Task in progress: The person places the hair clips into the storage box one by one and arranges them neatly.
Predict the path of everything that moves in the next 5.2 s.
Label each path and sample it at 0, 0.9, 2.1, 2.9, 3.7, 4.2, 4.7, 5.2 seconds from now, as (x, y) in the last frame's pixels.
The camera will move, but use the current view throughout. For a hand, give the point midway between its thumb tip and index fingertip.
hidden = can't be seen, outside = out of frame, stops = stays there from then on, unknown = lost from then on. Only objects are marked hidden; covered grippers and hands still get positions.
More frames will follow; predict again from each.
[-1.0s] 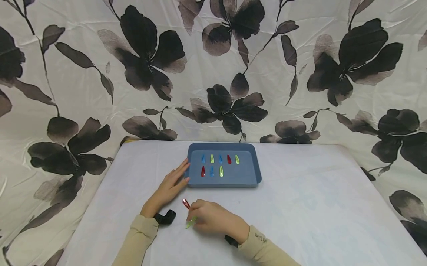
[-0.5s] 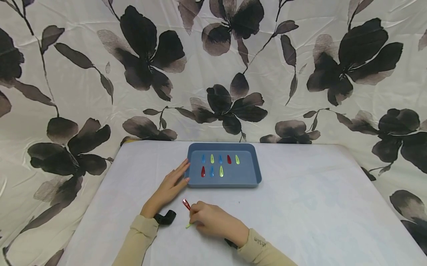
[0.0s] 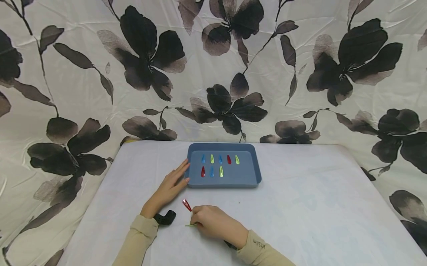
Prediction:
lime green hair clip: (192, 225) (197, 210) (212, 174) (227, 164) (231, 172) stops
right hand: (188, 223) (194, 208) (207, 175) (222, 166) (225, 170) (225, 171) (225, 170) (222, 164)

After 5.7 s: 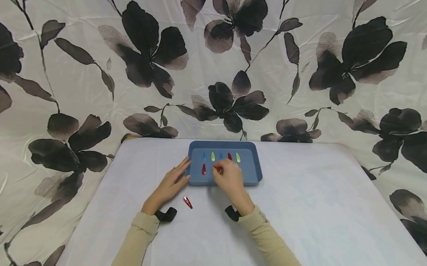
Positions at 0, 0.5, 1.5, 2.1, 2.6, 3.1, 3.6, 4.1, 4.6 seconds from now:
red hair clip: (188, 202) (188, 202) (185, 201) hidden hidden (190, 198) (194, 193) (205, 183) (220, 171)
right hand: (207, 168) (186, 185) (180, 200) (181, 200) (185, 202) (186, 200) (191, 194) (199, 182) (215, 171)

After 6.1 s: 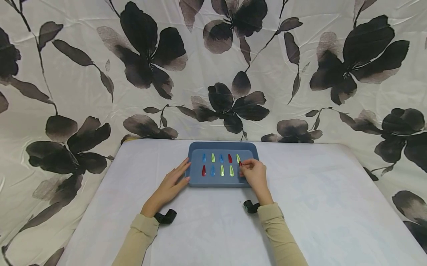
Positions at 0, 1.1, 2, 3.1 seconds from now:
red hair clip: (241, 166) (237, 177) (240, 171) (240, 171)

